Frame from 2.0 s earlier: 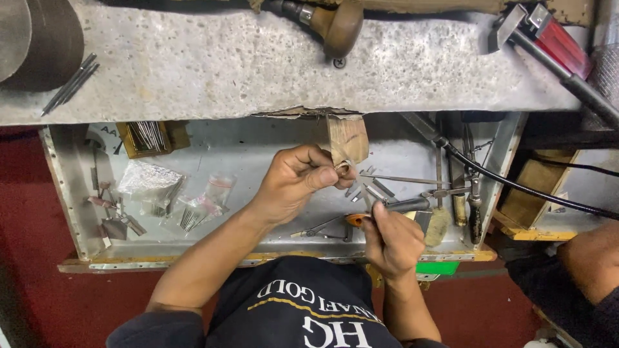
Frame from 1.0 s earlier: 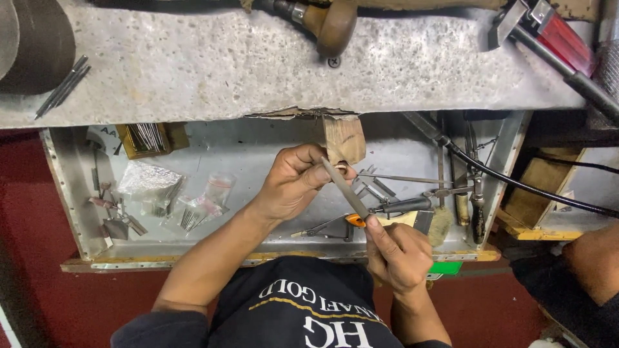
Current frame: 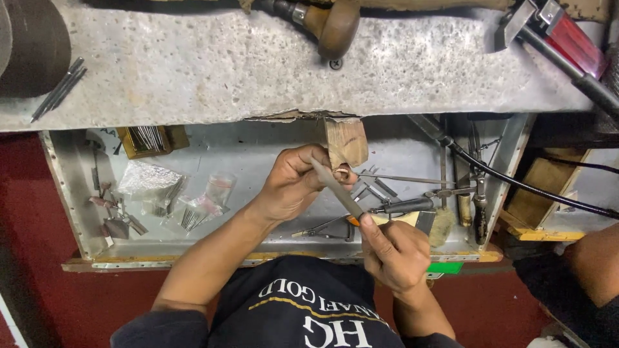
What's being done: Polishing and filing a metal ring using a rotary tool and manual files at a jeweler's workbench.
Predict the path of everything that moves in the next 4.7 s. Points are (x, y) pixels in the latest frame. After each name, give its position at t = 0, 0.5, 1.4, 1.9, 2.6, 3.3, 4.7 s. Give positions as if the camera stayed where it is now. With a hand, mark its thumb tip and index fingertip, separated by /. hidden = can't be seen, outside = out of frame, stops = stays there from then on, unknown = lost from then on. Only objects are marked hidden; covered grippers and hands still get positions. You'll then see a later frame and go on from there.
pointed steel hand file: (341, 193) (342, 187) (339, 181) (345, 189) (341, 186) (328, 175) (336, 180)
right hand: (368, 224)/(367, 217) (372, 217)/(368, 211) (375, 214)/(360, 203) (381, 219)/(366, 207) (379, 219)/(361, 209) (375, 209)/(351, 197) (377, 215)/(358, 201)

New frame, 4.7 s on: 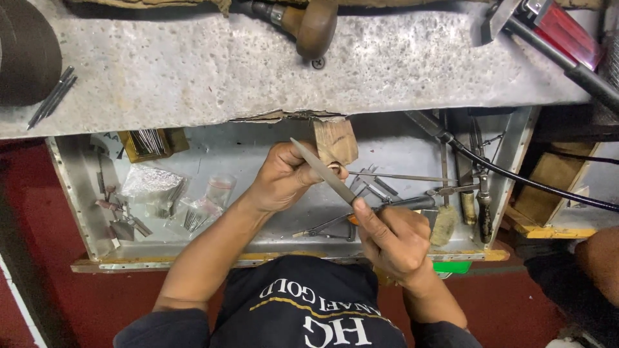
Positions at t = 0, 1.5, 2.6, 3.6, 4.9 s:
small metal ring: (334, 169) (343, 204) (357, 225) (362, 232) (335, 168)
pointed steel hand file: (330, 178) hidden (442, 204) (458, 187) (366, 194)
left hand: (325, 175)/(327, 175) (344, 220)/(338, 205) (347, 228)/(362, 222) (358, 246)/(362, 238) (329, 170)/(332, 169)
right hand: (373, 212)/(351, 198) outside (356, 228)/(366, 222) (366, 222)/(372, 214) (379, 229)/(380, 220)

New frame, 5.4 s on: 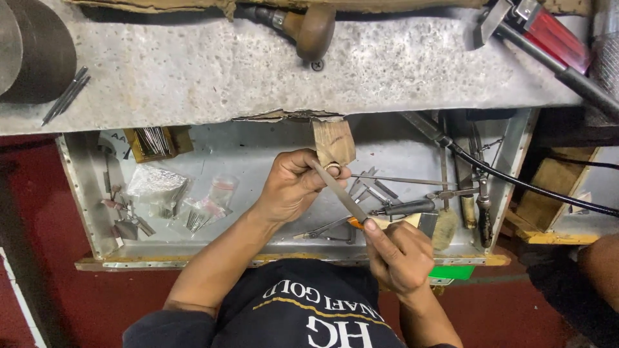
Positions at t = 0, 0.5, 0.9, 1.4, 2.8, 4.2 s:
pointed steel hand file: (343, 196) (346, 194) (339, 188) (318, 177) (332, 186) (320, 169)
right hand: (371, 229)/(369, 221) (375, 229)/(372, 219) (371, 219)/(370, 210) (365, 211)/(345, 200) (364, 217)/(367, 210) (368, 203)/(346, 192)

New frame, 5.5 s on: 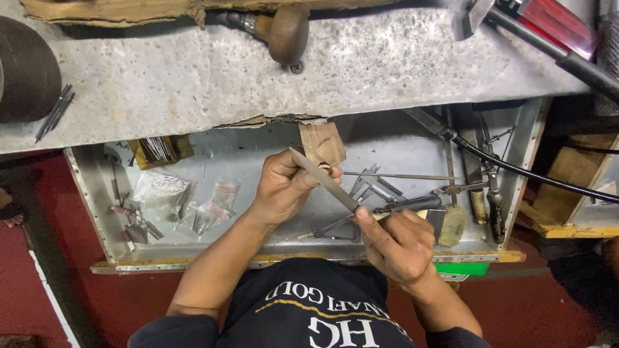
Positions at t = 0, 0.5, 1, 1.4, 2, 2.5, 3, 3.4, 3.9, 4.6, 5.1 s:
small metal ring: (324, 169) (323, 170) (325, 171) (323, 170) (324, 170) (325, 170) (332, 185) (338, 234) (335, 230) (325, 223) (325, 220)
pointed steel hand file: (330, 185) (319, 183) (326, 182) (313, 177) (321, 178) (331, 187) (386, 171) (395, 153) (384, 155) (369, 170) (376, 166)
left hand: (319, 176)/(320, 174) (319, 176)/(321, 177) (322, 177)/(322, 175) (322, 178)/(322, 178) (323, 178)/(323, 174) (324, 178)/(323, 175) (332, 195)/(329, 188) (344, 248)/(336, 239) (335, 249)/(302, 222) (320, 245)/(322, 219) (312, 224)/(318, 214)
right hand: (375, 218)/(354, 209) (370, 215)/(345, 206) (374, 216)/(351, 205) (367, 209)/(343, 200) (375, 210)/(345, 201) (375, 218)/(353, 209) (379, 224)/(394, 195) (357, 213)/(364, 202) (346, 219)/(356, 202) (334, 223)/(343, 214) (332, 220)/(343, 211)

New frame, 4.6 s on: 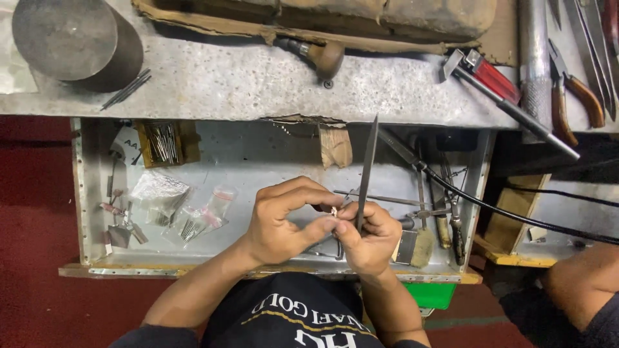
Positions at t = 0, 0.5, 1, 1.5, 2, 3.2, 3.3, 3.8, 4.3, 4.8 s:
small metal ring: (334, 212) (334, 210) (340, 210) (332, 176) stops
pointed steel hand file: (367, 177) (372, 173) (386, 164) (366, 174) (342, 202) (338, 196) (341, 197) (332, 185) (338, 192) (336, 184)
left hand: (339, 217)/(339, 199) (330, 203)/(337, 194) (332, 213)/(335, 203) (326, 177)/(328, 178) (323, 182)/(323, 177) (324, 180)/(329, 177) (325, 180)/(329, 175) (324, 179)/(328, 173) (324, 180)/(329, 174) (325, 175)/(328, 178)
right hand: (335, 219)/(342, 214) (334, 217)/(342, 212) (350, 211)/(352, 206) (370, 220)/(373, 210) (361, 233)/(365, 226) (363, 224)/(368, 215) (366, 225)/(370, 217) (362, 215)/(363, 204) (365, 223)/(367, 210) (366, 217)/(364, 210)

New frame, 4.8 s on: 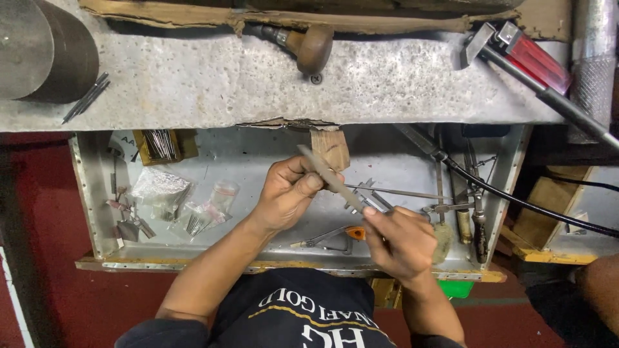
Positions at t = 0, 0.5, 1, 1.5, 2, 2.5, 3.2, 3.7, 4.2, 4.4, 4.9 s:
small metal ring: (329, 177) (323, 222) (335, 216) (325, 223) (327, 222) (326, 228) (325, 214) (329, 222) (331, 221) (331, 216) (326, 186)
pointed steel hand file: (337, 184) (395, 163) (377, 187) (358, 176) (381, 181) (389, 202) (392, 177) (389, 181) (391, 176) (384, 174) (347, 212)
left hand: (321, 177)/(325, 180) (321, 217)/(325, 212) (305, 212)/(317, 204) (318, 223)/(312, 204) (313, 230)/(315, 222) (317, 230)/(317, 220) (318, 227)/(317, 213) (322, 230)/(324, 219) (324, 232)/(324, 219) (322, 222)/(327, 213) (316, 188)/(322, 187)
right hand: (369, 221)/(367, 214) (355, 206)/(357, 203) (330, 227)/(341, 222) (322, 229)/(334, 206) (332, 219)/(341, 204) (326, 231)/(340, 226) (335, 219)/(345, 204) (338, 218)/(345, 212) (338, 215)/(345, 209) (337, 210)/(343, 204) (360, 242)/(363, 238)

